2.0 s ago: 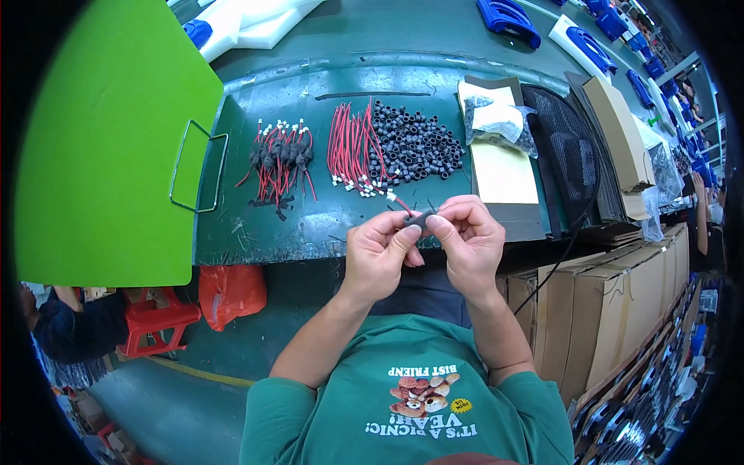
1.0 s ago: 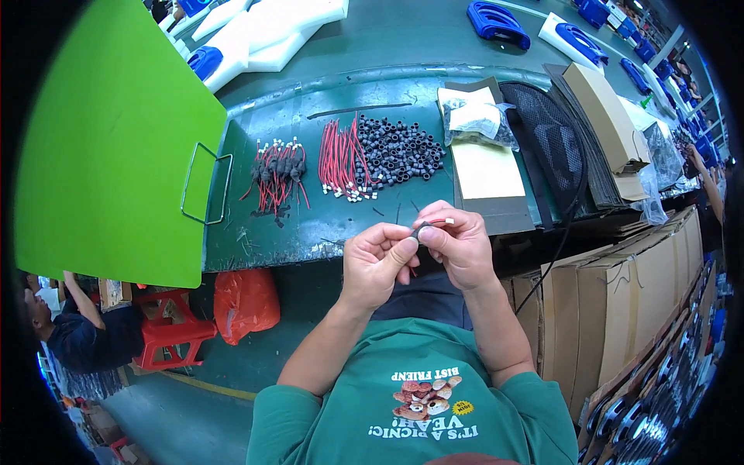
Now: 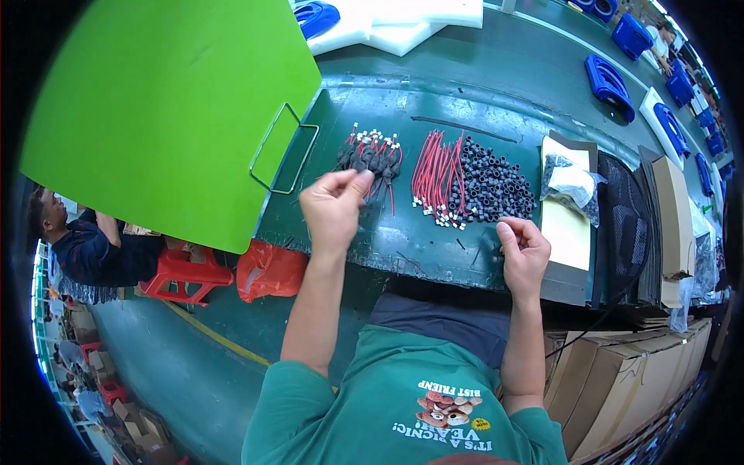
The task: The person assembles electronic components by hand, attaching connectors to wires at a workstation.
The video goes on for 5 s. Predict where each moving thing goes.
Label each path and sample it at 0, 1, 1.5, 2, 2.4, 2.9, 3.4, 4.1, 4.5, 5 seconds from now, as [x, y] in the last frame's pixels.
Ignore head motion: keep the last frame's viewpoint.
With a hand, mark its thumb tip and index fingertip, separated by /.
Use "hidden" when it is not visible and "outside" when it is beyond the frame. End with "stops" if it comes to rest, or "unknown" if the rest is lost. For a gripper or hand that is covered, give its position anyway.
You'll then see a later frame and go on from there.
foam-wrapped red wire assembly: [362, 169] [297, 174] [335, 163] [343, 163] hidden hidden hidden hidden hidden hidden
red and black wire with white connector: hidden hidden hidden hidden hidden hidden [509, 237] [529, 295] [528, 251] [499, 264]
left hand: [367, 175]/[363, 175] [308, 183]/[299, 184] [327, 175]/[324, 166] [338, 179]/[336, 167] [382, 200]/[379, 193] [448, 199]/[459, 196] [489, 281]/[500, 275] [489, 219]/[488, 210] [490, 232]/[496, 225] [475, 242]/[479, 233]
right hand: [502, 225]/[505, 220] [496, 227]/[497, 225] [495, 228]/[498, 226] [495, 228]/[498, 226] [495, 228]/[497, 225] [494, 228]/[495, 225] [501, 237]/[487, 234] [537, 260]/[526, 253] [551, 262]/[539, 245] [513, 275]/[511, 273]

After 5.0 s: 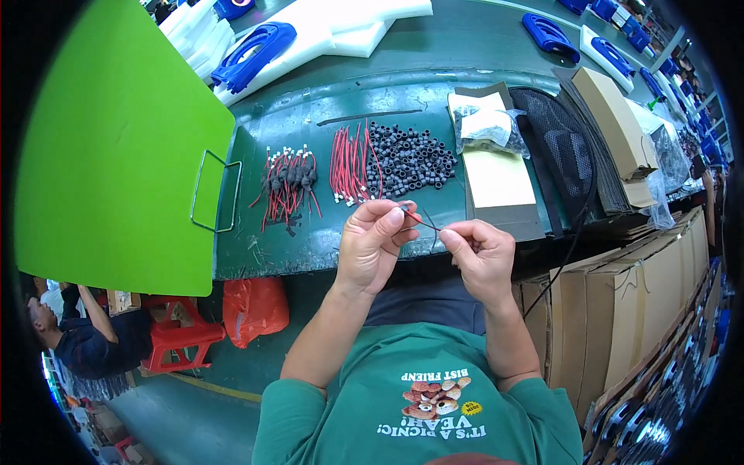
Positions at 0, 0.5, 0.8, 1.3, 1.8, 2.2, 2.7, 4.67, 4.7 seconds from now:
red and black wire with white connector: [428, 226] [429, 237] [429, 236] [433, 229] [433, 229] [425, 215] [438, 252] [436, 230] [434, 229]
small black ferrite ring: [403, 209] [403, 209] [404, 208] [408, 212] [412, 216] [433, 227] [435, 240] [425, 239] [425, 239]
right hand: [448, 232]/[446, 231] [452, 247]/[453, 249] [451, 246]/[451, 249] [454, 237]/[453, 240] [447, 238]/[448, 240] [439, 233]/[444, 231] [454, 219]/[452, 205] [449, 249]/[458, 248] [449, 247]/[458, 246]

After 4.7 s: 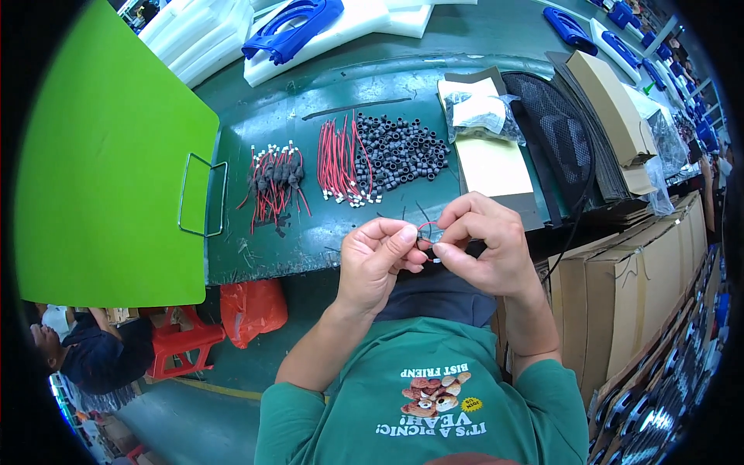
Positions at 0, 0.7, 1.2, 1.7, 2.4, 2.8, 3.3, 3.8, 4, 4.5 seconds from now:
red and black wire with white connector: [428, 226] [431, 226] [424, 217] [423, 219] [427, 226] [429, 234] [444, 253] [429, 238] [433, 254] [436, 244]
small black ferrite ring: [418, 236] [419, 232] [418, 233] [418, 232] [415, 229] [422, 229] [438, 246] [430, 252] [429, 257] [436, 247]
left hand: [405, 227]/[413, 227] [405, 226]/[408, 225] [403, 226]/[405, 219] [401, 233]/[406, 221] [404, 226]/[413, 215] [408, 224]/[419, 217] [426, 242]/[434, 241] [422, 244]/[433, 246] [421, 248]/[432, 251] [424, 245]/[438, 260]
right hand: [444, 244]/[453, 243] [437, 242]/[451, 251] [430, 240]/[434, 236] [428, 244]/[431, 233] [423, 241]/[428, 226] [442, 236]/[440, 231] [422, 224]/[433, 226] [444, 220]/[431, 209] [423, 229]/[424, 236] [425, 220]/[437, 236]

